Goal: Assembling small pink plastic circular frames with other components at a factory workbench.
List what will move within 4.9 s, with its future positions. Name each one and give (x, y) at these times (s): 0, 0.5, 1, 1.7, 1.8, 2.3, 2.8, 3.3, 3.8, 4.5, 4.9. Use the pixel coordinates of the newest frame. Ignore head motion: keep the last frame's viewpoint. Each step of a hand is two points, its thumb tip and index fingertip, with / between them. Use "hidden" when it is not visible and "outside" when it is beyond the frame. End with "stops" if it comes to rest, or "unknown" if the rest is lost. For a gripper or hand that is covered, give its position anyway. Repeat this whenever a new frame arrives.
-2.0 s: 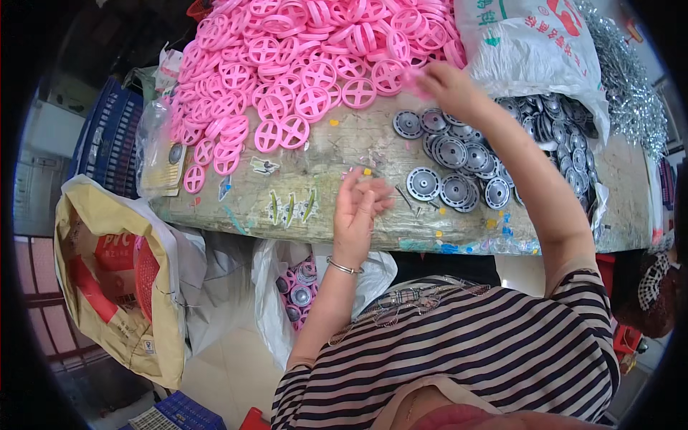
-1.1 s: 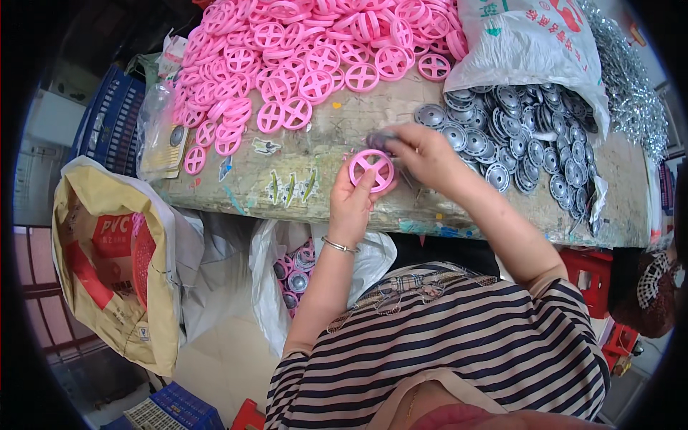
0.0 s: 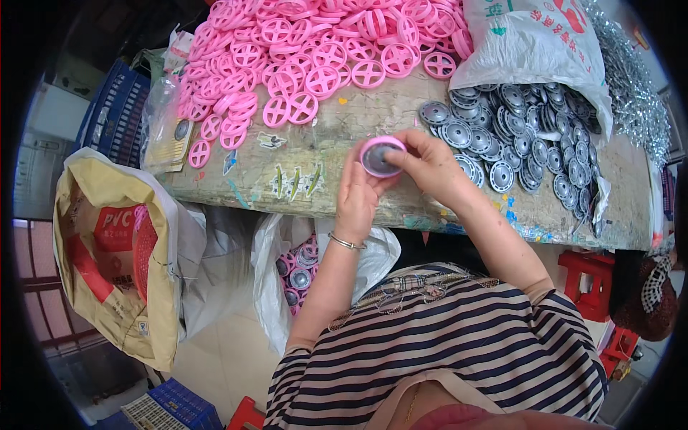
pink plastic wheel frame: (368, 73) (368, 73) (365, 80) (366, 160) (370, 159) (377, 157) (384, 164) (369, 150) (303, 252) hidden hidden
gray hubcap disc: (434, 113) (434, 113) (434, 113) (434, 113) (433, 112) (384, 146) (384, 165) (366, 154) (305, 252) hidden hidden
pink plastic wheel frame: (439, 64) (439, 64) (439, 64) (439, 64) (439, 64) (439, 64) (439, 64) (439, 64) (439, 64) (394, 120) (384, 162)
left hand: (364, 164)/(370, 142) (371, 165)/(370, 146) (368, 163)/(369, 146) (359, 160)/(368, 148) (363, 160)/(372, 150) (373, 166)/(374, 146) (378, 169)/(379, 149) (348, 160)/(364, 142) (382, 172)/(376, 154) (385, 171)/(374, 149) (373, 166)/(373, 154)
right hand: (385, 159)/(381, 146) (352, 97)/(349, 84) (366, 104)/(369, 92) (403, 142)/(402, 134) (425, 118)/(428, 105) (392, 145)/(385, 124) (390, 163)/(388, 156) (370, 155)/(371, 143) (324, 175)/(322, 149) (409, 128)/(407, 128) (441, 127)/(447, 107)

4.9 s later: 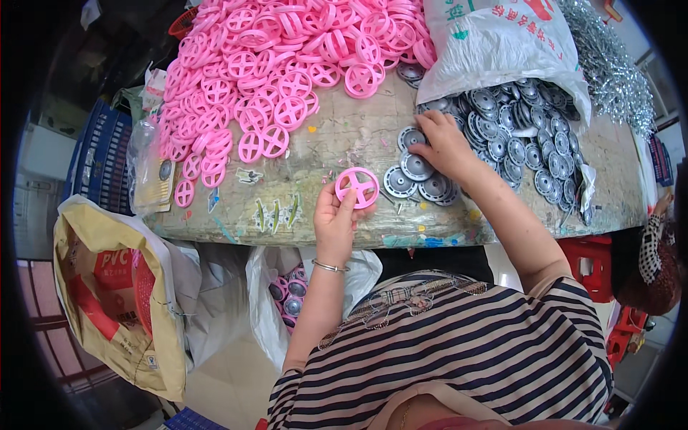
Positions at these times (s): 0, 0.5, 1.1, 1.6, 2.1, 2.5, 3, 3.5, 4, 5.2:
pink plastic wheel frame: (357, 188) (354, 185) (345, 189) (353, 187) (363, 193) (336, 193) hidden hidden hidden hidden
gray hubcap disc: hidden (392, 117) (345, 178) (354, 186) (363, 194) (334, 194) hidden hidden hidden hidden
pink plastic wheel frame: (361, 80) (361, 80) (361, 80) (361, 80) (361, 80) (361, 80) (361, 80) (359, 101) (344, 189) (315, 205)
gray hubcap disc: hidden hidden (335, 125) (335, 125) (335, 125) (335, 125) (335, 125) (335, 125) (334, 126) (316, 206)
left hand: (348, 192)/(348, 180) (345, 193)/(346, 178) (326, 188)/(341, 178) (341, 191)/(345, 175) (348, 196)/(352, 183) (335, 194)/(332, 175) (350, 197)/(349, 180) (343, 193)/(344, 175) (331, 189)/(336, 174) (331, 193)/(332, 171)
right hand: (412, 143)/(416, 122) (396, 124)/(401, 112) (373, 200)/(348, 181) (367, 184)/(359, 161) (365, 188)/(362, 179) (344, 203)/(341, 189) (354, 96)/(355, 60) (359, 118)/(361, 88) (333, 124)/(341, 100) (328, 197)/(325, 184)

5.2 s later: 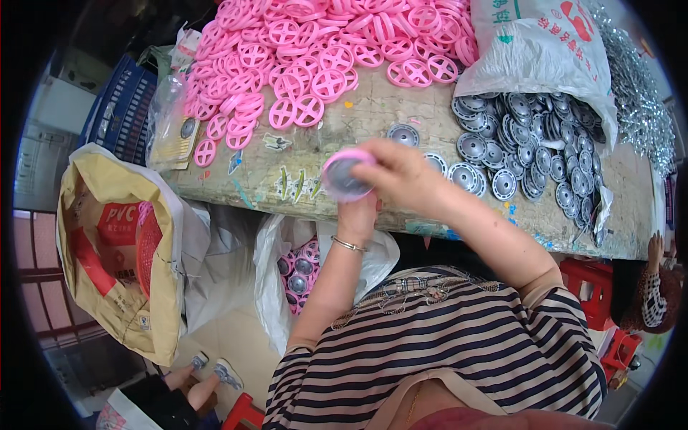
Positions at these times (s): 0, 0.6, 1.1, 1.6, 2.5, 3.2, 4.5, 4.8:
pink plastic wheel frame: (417, 72) (419, 84) (377, 170) (373, 168) (389, 171) (301, 258) hidden hidden
gray hubcap disc: (403, 137) (403, 137) (403, 138) (398, 135) (389, 170) hidden hidden hidden
pink plastic wheel frame: (400, 73) (400, 73) (400, 73) (400, 73) (400, 73) (400, 73) (381, 165) (377, 170)
gray hubcap disc: (433, 164) (433, 164) (433, 164) (433, 164) (433, 164) (433, 164) (428, 147) (406, 150)
left hand: (362, 169)/(365, 148) (375, 169)/(377, 152) (363, 165)/(371, 154) (372, 166)/(376, 154) (383, 172)/(387, 152) (388, 183)/(379, 158) (378, 171)/(376, 158) (384, 171)/(380, 156)
right hand: (361, 171)/(358, 158) (409, 100)/(414, 93) (402, 140)/(407, 123) (403, 138)/(398, 120) (393, 171)/(393, 158) (344, 164)/(339, 151) (430, 158)/(431, 136) (412, 151)/(407, 132)

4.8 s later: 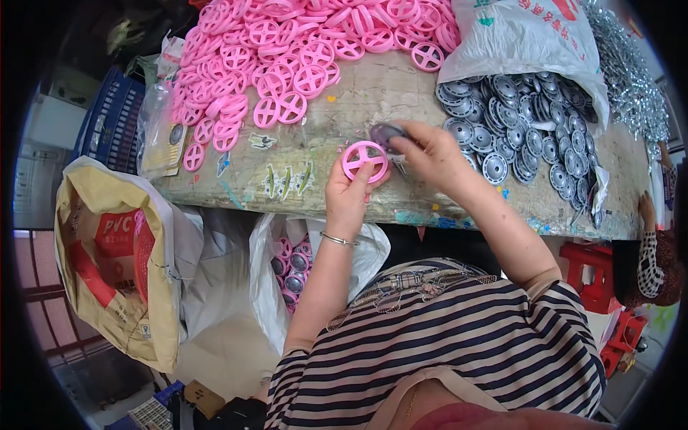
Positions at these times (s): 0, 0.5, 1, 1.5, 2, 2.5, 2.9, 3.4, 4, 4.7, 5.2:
pink plastic wheel frame: (364, 162) (375, 163) (375, 166) (304, 220) hidden hidden hidden hidden hidden hidden hidden
gray hubcap disc: (389, 138) (375, 163) (372, 167) (303, 219) hidden hidden hidden hidden hidden hidden hidden
bunch of pink wheel frames: hidden hidden hidden outside (398, 2) (408, 9) (383, 26) (366, 50) (376, 59) stops
pink plastic wheel frame: hidden hidden hidden hidden hidden hidden hidden (395, 149) (393, 146) (379, 167) (372, 164)
gray hubcap disc: hidden hidden hidden hidden hidden hidden hidden hidden (459, 126) (461, 129) (411, 141)
left hand: (370, 162)/(365, 147) (373, 168)/(371, 145) (358, 162)/(369, 148) (365, 170)/(352, 147) (374, 181)/(371, 161) (381, 183)/(379, 165) (375, 179)/(374, 161) (373, 173)/(370, 155) (378, 169)/(371, 148) (376, 166)/(377, 156) (362, 160)/(369, 154)
right hand: (396, 139)/(389, 120) (387, 157)/(375, 133) (374, 168)/(366, 150) (320, 178)/(314, 139) outside outside (391, 13)/(391, 2) (375, 45)/(383, 27) (404, 154)/(399, 124) (456, 127)/(465, 104) (426, 145)/(417, 128)

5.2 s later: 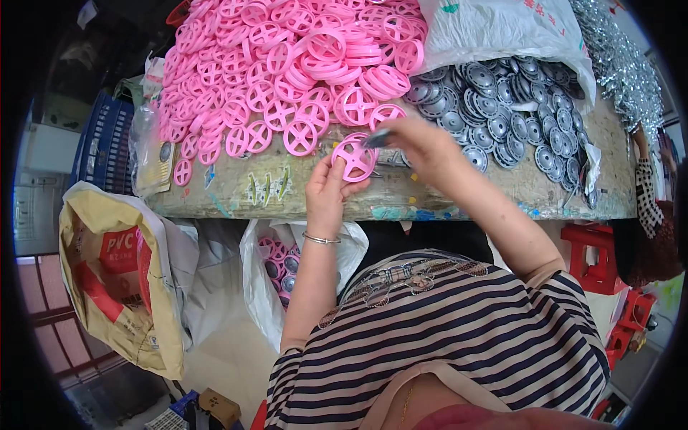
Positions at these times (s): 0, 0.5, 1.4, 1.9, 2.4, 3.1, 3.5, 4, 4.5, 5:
pink plastic wheel frame: (351, 162) (354, 158) (281, 230) hidden hidden hidden hidden hidden hidden hidden
gray hubcap disc: (378, 138) (349, 155) (275, 231) hidden hidden hidden hidden hidden hidden hidden
pink plastic wheel frame: (359, 147) (359, 147) (359, 147) (361, 141) (348, 165) (352, 161) (353, 163) (352, 164) (265, 252) hidden
gray hubcap disc: (420, 152) (420, 152) (420, 152) (420, 152) (417, 153) (357, 155) (353, 162) (352, 166) (266, 256) hidden
pink plastic wheel frame: (388, 118) (388, 118) (388, 118) (388, 118) (388, 118) (388, 118) (388, 118) (388, 118) (388, 118) (370, 126)
left hand: (338, 160)/(346, 153) (346, 167)/(347, 148) (348, 170)/(337, 151) (322, 167)/(318, 152) (345, 167)/(344, 156) (351, 170)/(347, 147) (350, 172)/(348, 148) (344, 168)/(347, 149) (336, 168)/(324, 147) (343, 166)/(332, 145)
right hand: (397, 140)/(386, 123) (377, 171)/(353, 146) (313, 186)/(304, 168) (364, 160)/(372, 149) (410, 147)/(411, 131) (367, 156)/(357, 135) (357, 161)/(349, 141) (357, 163)/(352, 152) (332, 171)/(329, 152) (383, 134)/(384, 129)

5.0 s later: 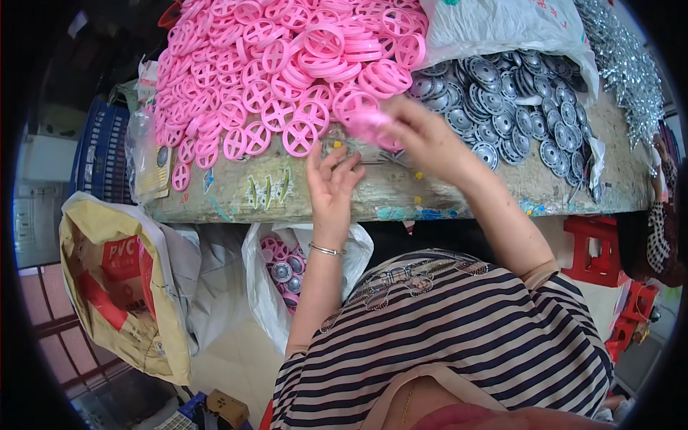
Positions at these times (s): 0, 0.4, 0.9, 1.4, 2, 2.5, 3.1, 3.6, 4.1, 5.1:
pink plastic wheel frame: (372, 125) (353, 161) (362, 160) (367, 159) (365, 163) (364, 166) (355, 174) (271, 252) hidden hidden
gray hubcap disc: (420, 87) (420, 87) (420, 85) (369, 160) (365, 164) (365, 170) (356, 178) hidden hidden hidden
pink plastic wheel frame: hidden hidden hidden (389, 102) (389, 102) (389, 102) (389, 102) (389, 102) (397, 85) (363, 160)
left hand: (345, 167)/(332, 145) (347, 166)/(350, 157) (356, 168)/(358, 156) (366, 172)/(362, 149) (356, 170)/(355, 149) (364, 178)/(336, 140) (365, 174)/(359, 152) (323, 166)/(340, 146) (347, 168)/(349, 148) (353, 166)/(360, 152)
right hand: (386, 133)/(386, 128) (438, 87)/(446, 80) (418, 90)/(420, 81) (374, 159)/(372, 138) (368, 161)/(366, 152) (359, 172)/(355, 160) (360, 175)/(353, 168) (309, 190)/(304, 143) (388, 105)/(390, 86) (427, 95)/(427, 81)

